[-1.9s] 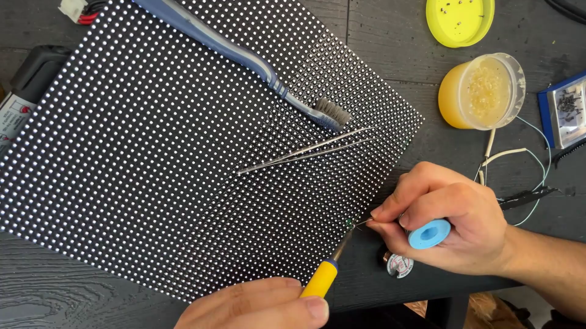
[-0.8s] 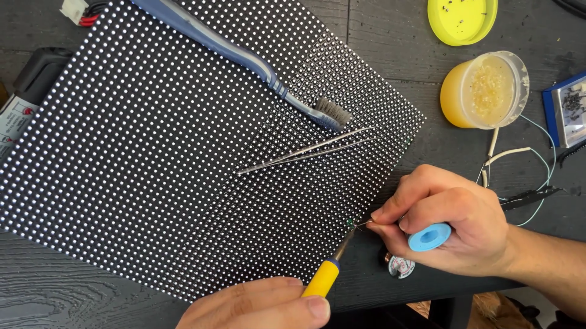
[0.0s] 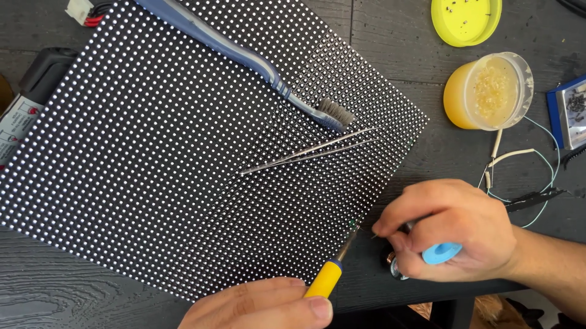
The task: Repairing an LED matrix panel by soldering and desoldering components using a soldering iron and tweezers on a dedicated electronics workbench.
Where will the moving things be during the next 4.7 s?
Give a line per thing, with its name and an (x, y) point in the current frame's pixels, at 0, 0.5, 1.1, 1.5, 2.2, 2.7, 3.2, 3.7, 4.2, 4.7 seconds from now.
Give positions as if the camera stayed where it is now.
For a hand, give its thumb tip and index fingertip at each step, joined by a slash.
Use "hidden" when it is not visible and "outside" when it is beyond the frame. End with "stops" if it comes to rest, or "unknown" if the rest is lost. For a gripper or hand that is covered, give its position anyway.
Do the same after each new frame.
light blue spool of solder wire: (439, 249) (433, 259) (430, 259) (430, 259) (434, 246) stops
right hand: (389, 241)/(408, 250) (382, 234)/(406, 251) (381, 233)/(405, 250) (383, 232)/(407, 249) (385, 240)/(411, 246) (381, 236)/(410, 243) stops

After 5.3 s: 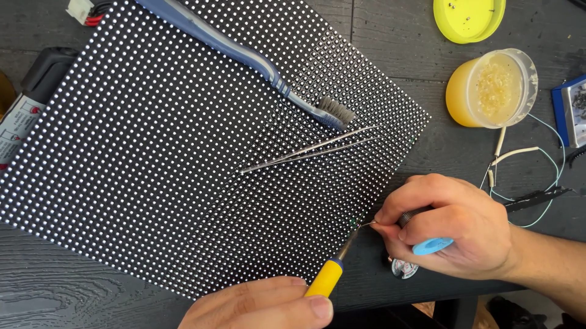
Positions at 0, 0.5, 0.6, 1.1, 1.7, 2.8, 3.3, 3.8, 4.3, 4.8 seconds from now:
right hand: (379, 232)/(409, 245) (378, 238)/(404, 244) (377, 239)/(404, 243) (377, 240)/(404, 244) (379, 236)/(404, 242) (375, 233)/(401, 237) (375, 235)/(403, 240) (379, 233)/(405, 239) (379, 233)/(405, 239) (382, 226)/(409, 231)

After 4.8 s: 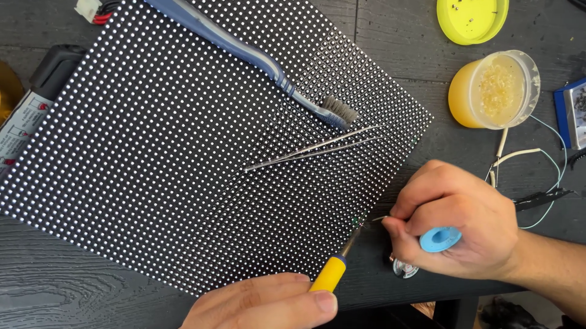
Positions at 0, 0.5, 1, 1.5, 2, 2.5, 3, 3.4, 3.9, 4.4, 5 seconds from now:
light blue spool of solder wire: (438, 238) (446, 229) (439, 239) (436, 239) (440, 233) (461, 228) (436, 205) (433, 210) (428, 207) stops
right hand: (385, 223)/(412, 229) (393, 217)/(424, 228) (388, 229)/(424, 236) (383, 229)/(422, 241) (387, 220)/(422, 230) (405, 210)/(438, 214) (391, 182)/(418, 191) (403, 184)/(417, 191) (374, 242)/(384, 222) (369, 233)/(373, 221) (369, 232)/(373, 221)

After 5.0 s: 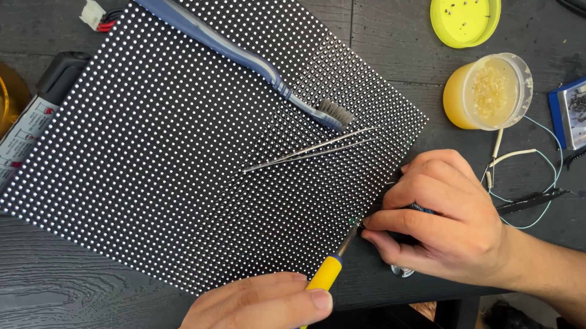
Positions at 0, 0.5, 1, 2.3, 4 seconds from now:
right hand: (364, 232)/(368, 221) (365, 232)/(369, 220) (363, 232)/(372, 220) outside/(540, 267) outside

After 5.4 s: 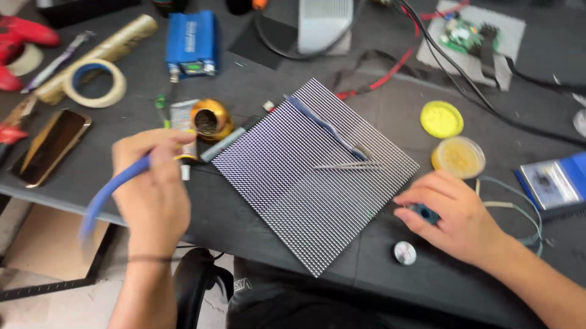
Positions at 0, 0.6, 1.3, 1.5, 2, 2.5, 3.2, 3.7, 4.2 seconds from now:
soldering iron with yellow and blue handle: (172, 150) (324, 175) (337, 200) (342, 208) (330, 215) (306, 202) (314, 202) (323, 212) (332, 229)
metal tweezers: (348, 166) (348, 166) (348, 166) (348, 166) (348, 166) (343, 168) (417, 158) (427, 189) (436, 203)
left hand: (162, 144)/(186, 141) (300, 203)/(305, 186) (313, 222)/(330, 209) (322, 226)/(339, 217) (323, 231)/(330, 224) (278, 228)/(285, 220) (305, 223)/(308, 212) (319, 224)/(323, 222) (310, 230)/(321, 230)
right hand: (398, 211)/(399, 202) (404, 186)/(398, 184) (372, 201)/(373, 195) (375, 198)/(374, 192) (380, 200)/(381, 182) (349, 161)/(347, 147) (411, 151)/(412, 148) (411, 175)/(420, 159) (403, 187)/(398, 180)

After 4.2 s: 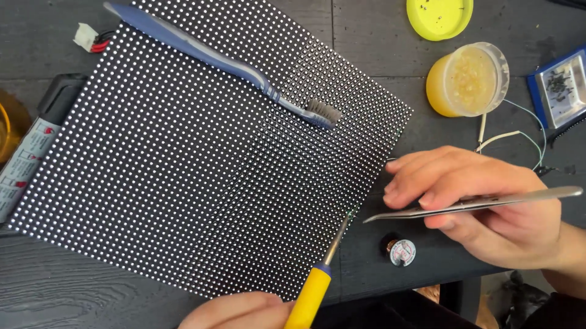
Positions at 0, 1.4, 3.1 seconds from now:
soldering iron with yellow and blue handle: (309, 300) (330, 291) (335, 286)
metal tweezers: (472, 205) (441, 210) (473, 225)
left hand: (272, 321)/(290, 307) (306, 317)/(336, 305) (307, 316)/(336, 305)
right hand: (436, 219)/(424, 205) (408, 215)/(393, 210) (443, 233)/(435, 209)

